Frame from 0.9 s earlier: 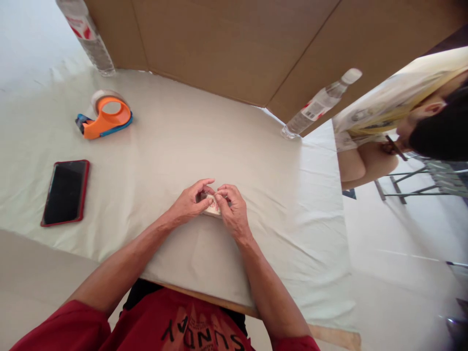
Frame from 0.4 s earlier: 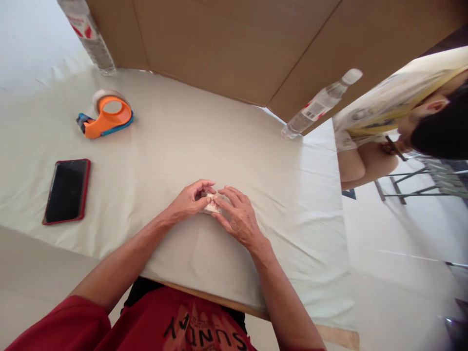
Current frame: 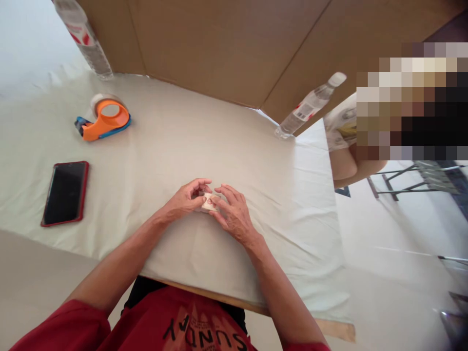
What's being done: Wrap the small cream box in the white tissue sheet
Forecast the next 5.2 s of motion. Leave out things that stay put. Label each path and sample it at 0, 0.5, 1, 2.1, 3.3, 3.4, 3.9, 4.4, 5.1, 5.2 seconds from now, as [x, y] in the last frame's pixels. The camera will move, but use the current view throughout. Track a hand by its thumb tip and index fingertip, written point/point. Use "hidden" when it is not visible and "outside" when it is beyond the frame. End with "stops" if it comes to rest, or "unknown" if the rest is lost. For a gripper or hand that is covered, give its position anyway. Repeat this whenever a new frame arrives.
small cream box: [209, 202] [210, 201] [211, 201] [210, 203] [208, 203] [208, 203] [206, 212] [201, 214] stops
white translucent tissue sheet: [209, 203] [209, 202] [210, 201] [209, 203] [208, 202] [208, 202] [211, 195] [207, 194] [212, 194] [212, 193]
left hand: [206, 201]/[211, 184] [206, 200]/[212, 185] [206, 200]/[212, 185] [203, 202]/[210, 183] [207, 211]/[210, 180] [207, 211]/[211, 180] [213, 201]/[209, 174] [205, 187]/[206, 188] [204, 196]/[198, 191] [196, 191]/[195, 191]
right hand: [210, 209]/[208, 199] [210, 210]/[209, 199] [210, 209]/[207, 197] [217, 207]/[214, 197] [217, 193]/[217, 184] [213, 193]/[212, 189] [216, 166]/[215, 172] [205, 192]/[218, 178] [224, 182]/[222, 189] [228, 180]/[224, 187]

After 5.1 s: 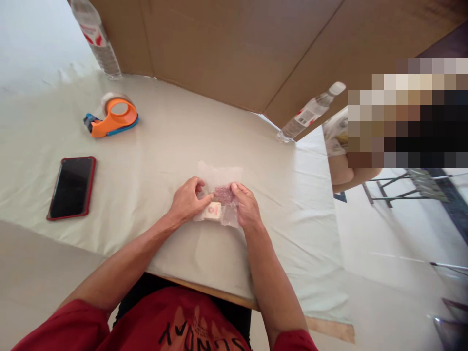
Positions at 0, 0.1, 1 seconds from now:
white translucent tissue sheet: [218, 194] [219, 193] [214, 205]
left hand: [210, 196]/[204, 190] [202, 191]/[201, 191] [206, 199]/[206, 205]
right hand: [231, 182]/[228, 189] [235, 180]/[230, 187] [224, 231]/[219, 232]

